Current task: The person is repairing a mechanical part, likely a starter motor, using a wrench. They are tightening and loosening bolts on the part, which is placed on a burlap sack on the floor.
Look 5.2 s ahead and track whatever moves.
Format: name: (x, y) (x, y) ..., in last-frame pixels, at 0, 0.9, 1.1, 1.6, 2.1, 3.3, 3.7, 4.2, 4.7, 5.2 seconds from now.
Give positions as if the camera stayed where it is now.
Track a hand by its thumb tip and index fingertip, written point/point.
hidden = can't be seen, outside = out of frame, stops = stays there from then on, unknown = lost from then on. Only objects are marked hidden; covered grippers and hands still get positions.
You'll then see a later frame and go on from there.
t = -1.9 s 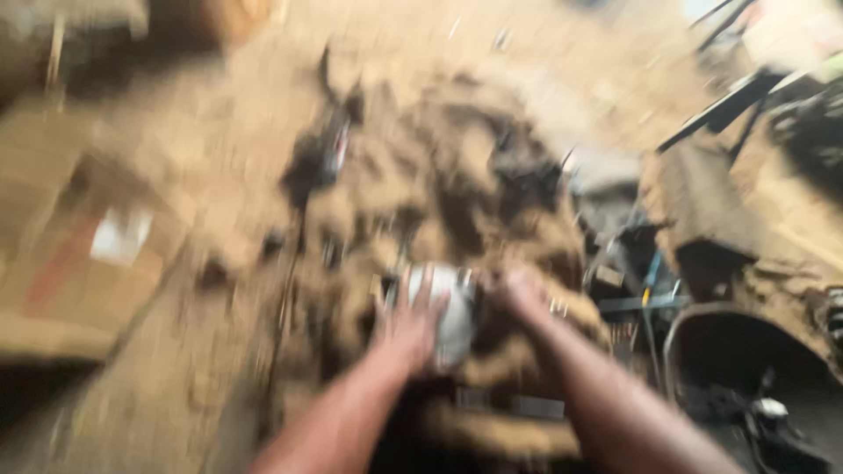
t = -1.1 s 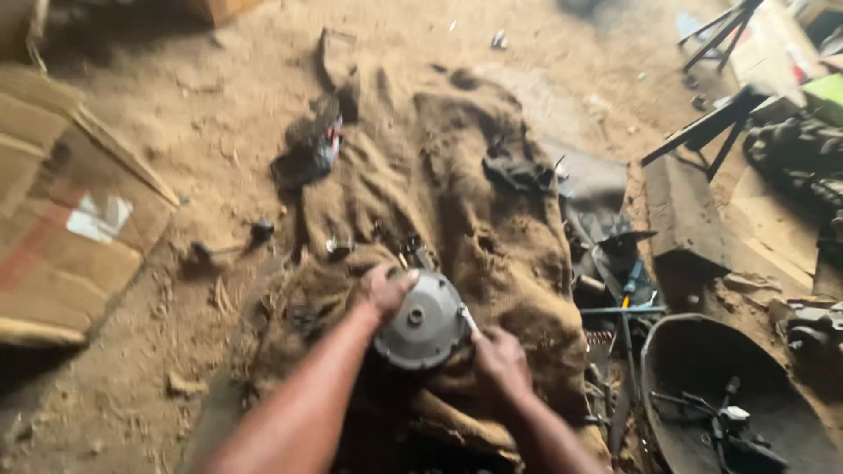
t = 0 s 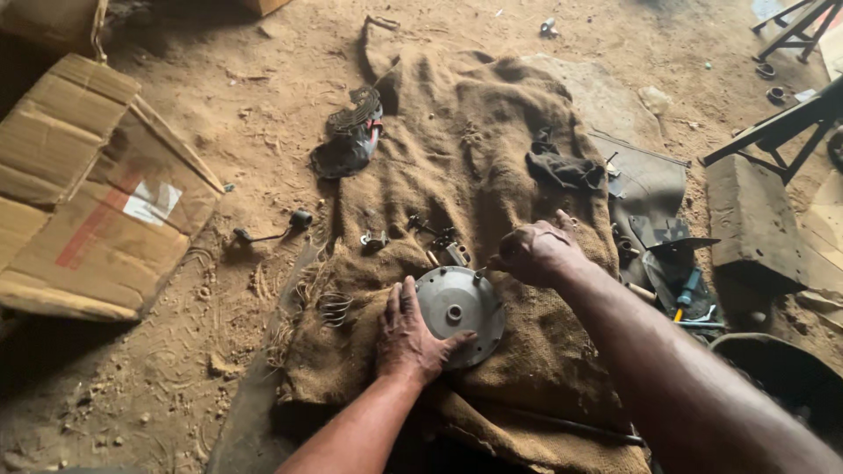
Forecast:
round grey metal housing: (454, 317) (456, 319) (460, 315) (462, 316) (459, 322) (428, 370) (431, 362) (458, 317) stops
silver ring wrench: (522, 261) (533, 275) (518, 244) (518, 286) (511, 308) (486, 390) (487, 388) (499, 377) (508, 351) (502, 344)
left hand: (478, 339)/(403, 275) (483, 344)/(403, 278) (484, 347)/(405, 280) (484, 346)/(407, 282) (446, 255)/(412, 255) (418, 310)/(425, 310) (406, 310)/(423, 308) (439, 278)/(434, 289) (425, 279)/(405, 292) (422, 283)/(422, 296)
right hand: (487, 262)/(499, 260) (493, 274)/(505, 268) (493, 262)/(503, 257) (496, 280)/(504, 277) (491, 311)/(497, 308) (474, 408)/(485, 383) (462, 399)/(468, 395) (491, 328)/(488, 322) (512, 326)/(504, 313) (504, 325)/(497, 313)

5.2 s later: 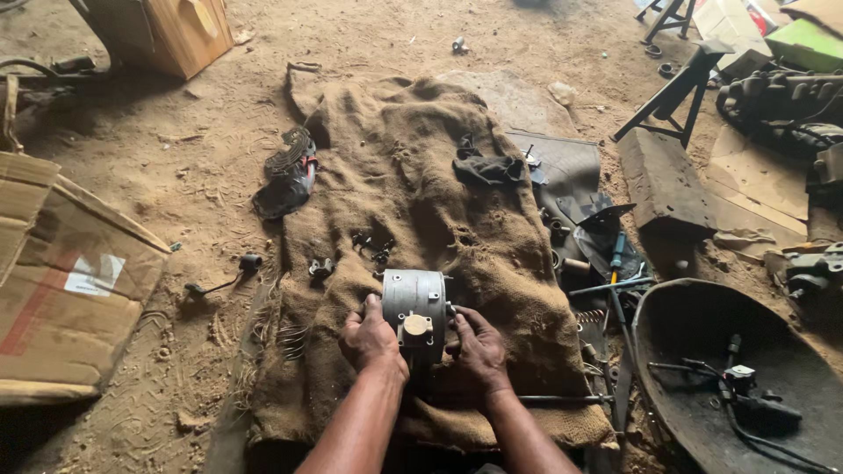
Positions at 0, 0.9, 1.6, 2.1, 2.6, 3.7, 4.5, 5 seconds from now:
silver ring wrench: (458, 336) (464, 336) (465, 369) (464, 358) (476, 345) (460, 353) (456, 343) (461, 344)
right hand: (457, 318)/(449, 309) (464, 321)/(462, 307) (457, 318)/(455, 307) (457, 323)/(456, 306) (456, 309)/(450, 308) (457, 323)/(459, 305) (459, 342)/(463, 300) (454, 374)/(474, 338)

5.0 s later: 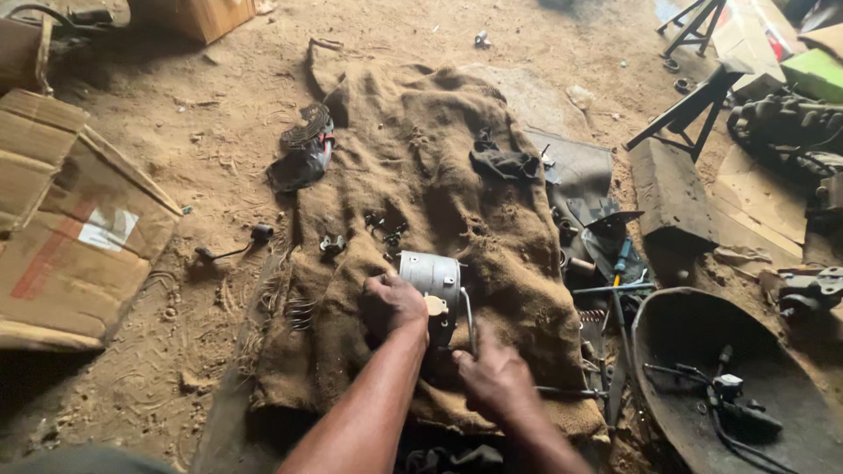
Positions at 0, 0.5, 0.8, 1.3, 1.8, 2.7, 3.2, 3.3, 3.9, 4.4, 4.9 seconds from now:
silver ring wrench: (472, 332) (493, 315) (489, 277) (482, 233) (480, 243) (520, 301) (497, 330) (502, 323) (500, 309) (508, 279) (518, 330)
left hand: (388, 273)/(389, 284) (404, 270)/(398, 284) (399, 268)/(399, 283) (397, 272)/(395, 283) (394, 269)/(392, 276) (398, 268)/(397, 278) (403, 262)/(401, 274) (411, 256)/(402, 265) (427, 269)/(409, 261) (430, 277)/(407, 272) (418, 275)/(398, 283)
right hand: (463, 360)/(484, 328) (489, 332)/(480, 297) (499, 239)/(490, 225) (483, 182)/(477, 189) (472, 236)/(482, 243) (497, 285)/(486, 284) (482, 301)/(481, 297) (489, 293)/(482, 301) (484, 296)/(477, 294) (498, 279)/(495, 285) (500, 318)/(490, 325)

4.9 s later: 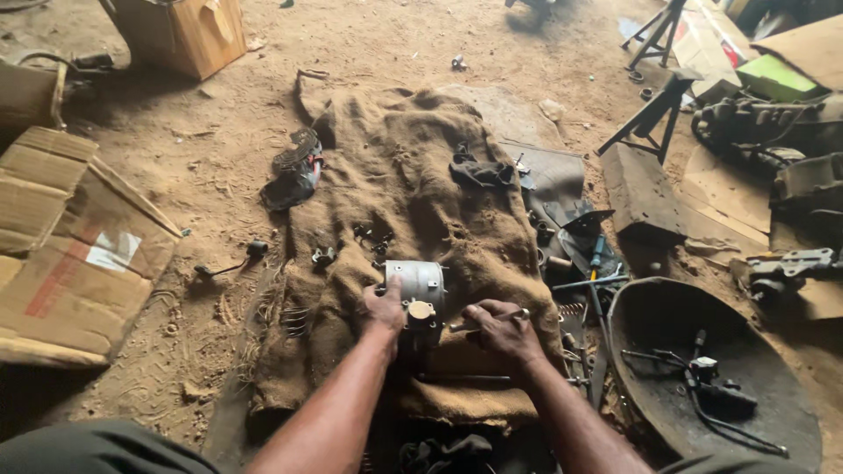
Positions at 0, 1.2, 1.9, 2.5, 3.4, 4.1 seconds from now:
round grey metal housing: (416, 303) (422, 303) (416, 296) (428, 299) (425, 289) (407, 286)
silver ring wrench: (489, 321) (480, 323) (469, 277) (478, 304) (476, 302) (441, 332)
left hand: (397, 278)/(379, 288) (397, 279)/(386, 302) (410, 282)/(395, 279) (435, 268)/(382, 256) (448, 336)/(423, 262) (412, 264)/(407, 255)
right hand: (471, 311)/(464, 319) (465, 306)/(468, 327) (457, 286)/(457, 294) (470, 299)/(463, 308) (456, 296)/(453, 305) (417, 362)/(437, 309)

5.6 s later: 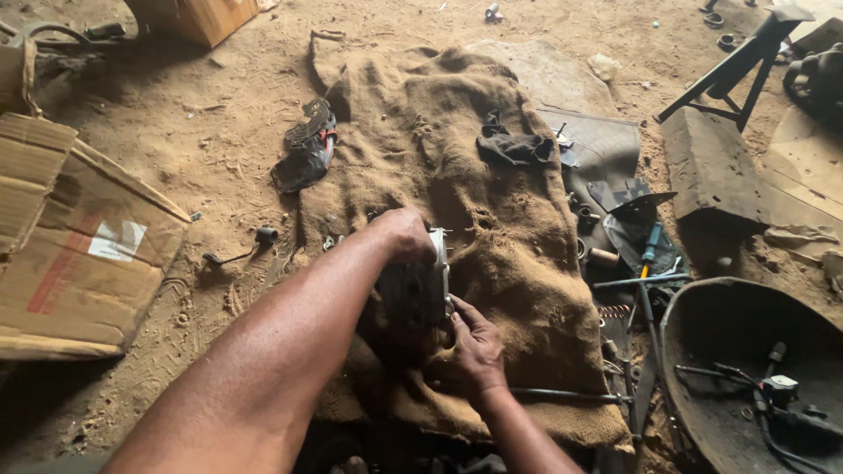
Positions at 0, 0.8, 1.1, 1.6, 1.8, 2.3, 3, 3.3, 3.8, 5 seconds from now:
round grey metal housing: (416, 283) (423, 304) (425, 294) (421, 280) (422, 278) (422, 286) (423, 308) (431, 298) (410, 303) (422, 293)
silver ring wrench: (450, 329) (464, 386) (471, 359) (464, 351) (460, 343) (455, 350) (451, 392) (453, 386) (464, 364) (451, 365)
left hand: (430, 264)/(418, 251) (449, 296)/(427, 266) (453, 285)/(433, 255) (445, 254)/(419, 246) (445, 250)/(421, 243) (449, 266)/(424, 252) (447, 298)/(426, 266) (457, 320)/(438, 270) (437, 281)/(420, 248) (428, 247)/(429, 235)
right hand: (452, 315)/(447, 297) (456, 338)/(444, 333) (471, 340)/(461, 346) (467, 335)/(461, 330) (464, 327)/(457, 322) (454, 335)/(453, 332) (447, 358)/(447, 356) (446, 371)/(436, 376) (459, 349)/(451, 350) (445, 353)/(433, 357)

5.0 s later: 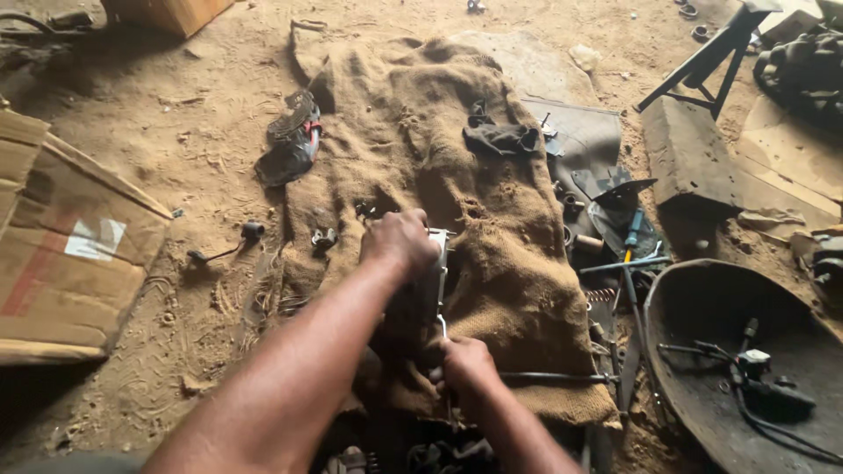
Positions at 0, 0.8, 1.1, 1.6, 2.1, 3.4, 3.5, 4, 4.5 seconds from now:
round grey metal housing: (418, 283) (407, 270) (408, 268) (401, 262) (403, 265) (418, 281) (417, 283) (416, 279) (425, 297)
silver ring wrench: (447, 353) (448, 339) (445, 337) (446, 338) (444, 334) (459, 348) (458, 348) (517, 304) hidden
left hand: (423, 238)/(423, 226) (411, 224)/(408, 214) (417, 222)/(413, 213) (405, 223)/(398, 217) (409, 221)/(401, 212) (426, 260)/(417, 249) (431, 250)/(419, 242) (439, 264)/(418, 249) (350, 231)/(362, 251)
right hand: (441, 342)/(429, 346) (445, 334)/(442, 327) (446, 337)/(444, 326) (443, 330)/(440, 312) (443, 330)/(441, 323) (457, 336)/(454, 348) (462, 338)/(457, 353) (502, 308)/(522, 297) (462, 297)/(472, 264)

